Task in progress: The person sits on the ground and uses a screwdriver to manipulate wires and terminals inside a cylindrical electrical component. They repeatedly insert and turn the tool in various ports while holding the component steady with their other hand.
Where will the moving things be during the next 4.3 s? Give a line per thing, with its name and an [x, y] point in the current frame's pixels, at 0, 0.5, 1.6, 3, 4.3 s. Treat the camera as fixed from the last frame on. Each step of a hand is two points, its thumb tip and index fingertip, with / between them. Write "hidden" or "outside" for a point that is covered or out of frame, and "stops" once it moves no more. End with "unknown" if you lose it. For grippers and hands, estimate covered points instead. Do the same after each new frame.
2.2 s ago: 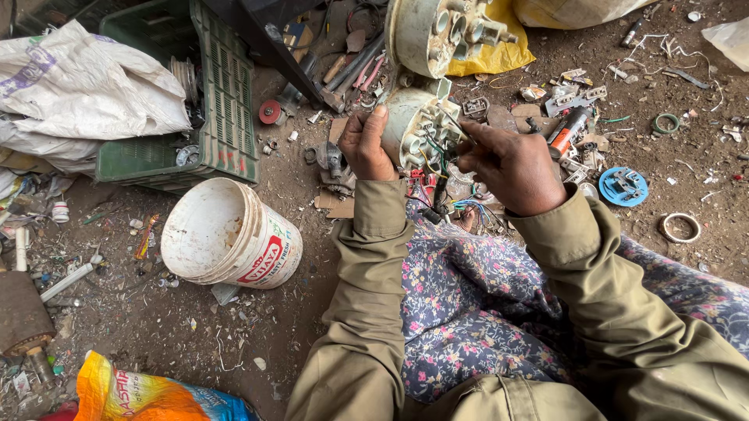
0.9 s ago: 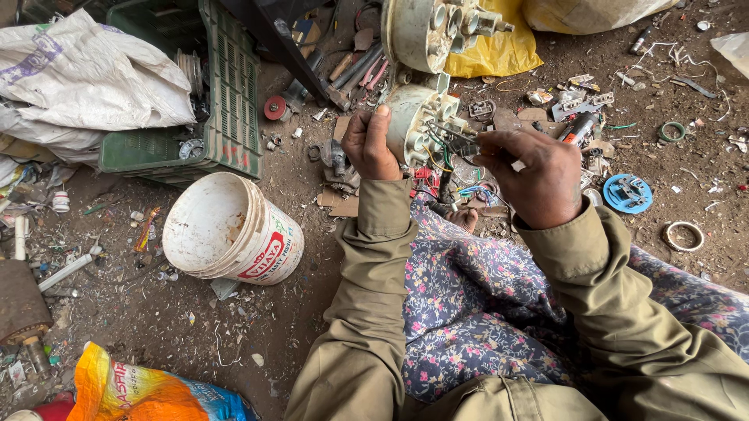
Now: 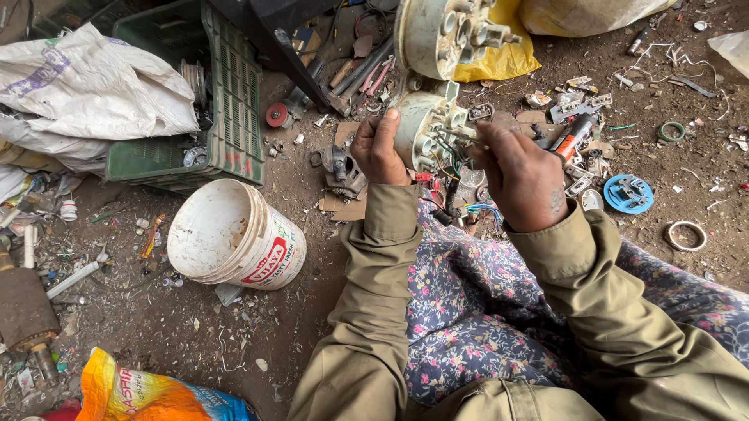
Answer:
right hand: [473, 147]/[479, 124] [495, 157]/[476, 119] [492, 139]/[492, 134] [493, 137]/[498, 125] [491, 148]/[495, 128]

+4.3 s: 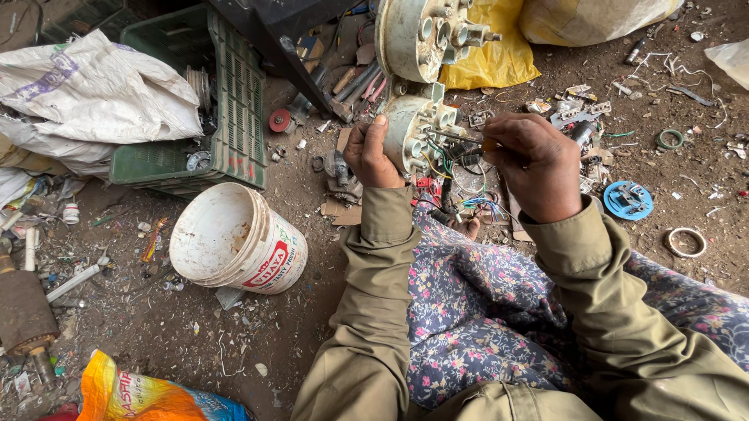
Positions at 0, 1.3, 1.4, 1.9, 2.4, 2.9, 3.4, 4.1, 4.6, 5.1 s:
off-white twin-cylinder gauge housing with wires: [419, 75] [432, 79] [434, 80] [445, 84] [457, 88] [430, 107] [425, 158] [416, 174] stops
small screwdriver with amber handle: [475, 140] [475, 137] [478, 136] [475, 145] [458, 165] [470, 153] [533, 169] [495, 211] [492, 214] [489, 216]
left hand: [376, 121]/[383, 132] [389, 120]/[393, 137] [389, 119]/[393, 137] [397, 121]/[398, 139] [409, 125]/[405, 144] [398, 159]/[413, 138] [442, 181]/[424, 155] [421, 197]/[399, 161] [420, 202]/[401, 175] [421, 201]/[405, 176]
right hand: [486, 151]/[489, 131] [483, 146]/[496, 136] [484, 145]/[497, 126] [487, 144]/[488, 131] [461, 159]/[467, 153] [480, 156]/[471, 147] [554, 172]/[549, 159] [515, 211]/[504, 220] [508, 215]/[498, 219] [507, 217]/[497, 219]

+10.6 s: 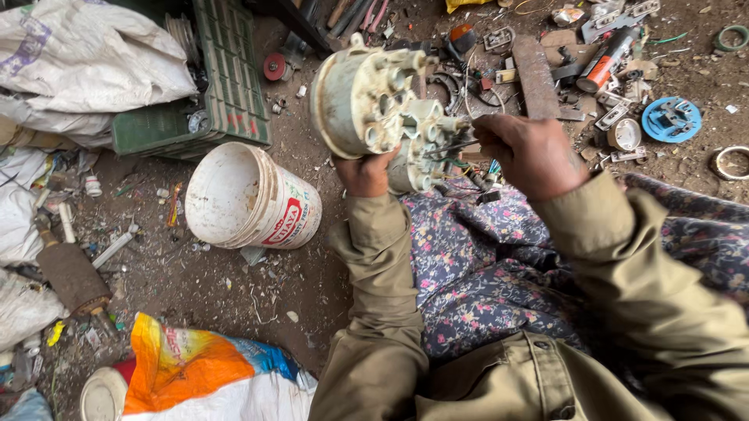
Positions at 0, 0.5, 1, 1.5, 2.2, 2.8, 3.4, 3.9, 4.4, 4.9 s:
small screwdriver with amber handle: [470, 143] [463, 145] [458, 154] [469, 145] [475, 145] [467, 149] stops
left hand: [389, 144]/[373, 116] [396, 143]/[384, 119] [400, 139]/[386, 116] [400, 140]/[389, 118] [401, 140]/[388, 116] [393, 142]/[377, 116] [395, 142]/[381, 119] [400, 142]/[388, 120] stops
right hand: [480, 133]/[474, 122] [489, 149]/[475, 132] [469, 164]/[464, 149] [483, 149]/[481, 135] [493, 144]/[486, 135] [483, 159]/[478, 148] [477, 158]/[480, 142] [485, 154]/[491, 136] [486, 154]/[490, 141] [474, 160]/[475, 150]

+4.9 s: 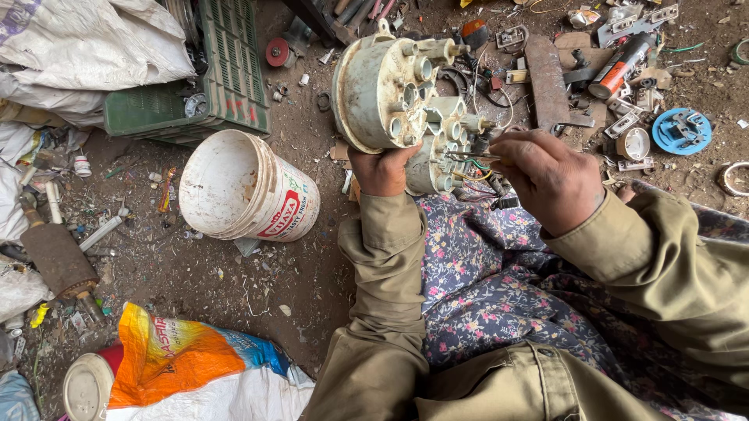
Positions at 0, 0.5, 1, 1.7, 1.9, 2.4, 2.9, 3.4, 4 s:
small screwdriver with amber handle: [489, 156] [486, 148] [488, 144] [490, 142] [489, 141] [492, 137] [496, 137] stops
right hand: [495, 164]/[497, 154] [489, 163]/[483, 129] [491, 153]/[496, 138] [502, 143]/[494, 125] [509, 145]/[499, 128] [506, 144]/[503, 124] [509, 143]/[509, 127] stops

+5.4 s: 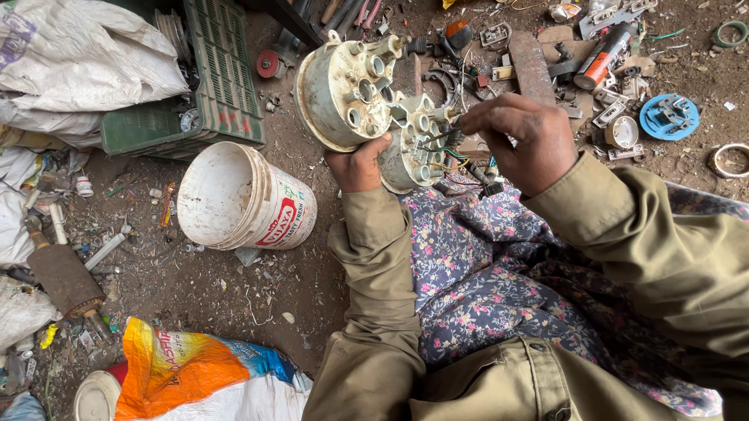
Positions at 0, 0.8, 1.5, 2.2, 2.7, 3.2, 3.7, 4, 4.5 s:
right hand: [479, 124]/[467, 127] [465, 132]/[470, 123] [475, 125]/[471, 106] [464, 127]/[456, 113] [471, 124]/[470, 102] [482, 129]/[479, 115] [479, 127]/[478, 113] [480, 127]/[480, 109] [482, 125]/[482, 115]

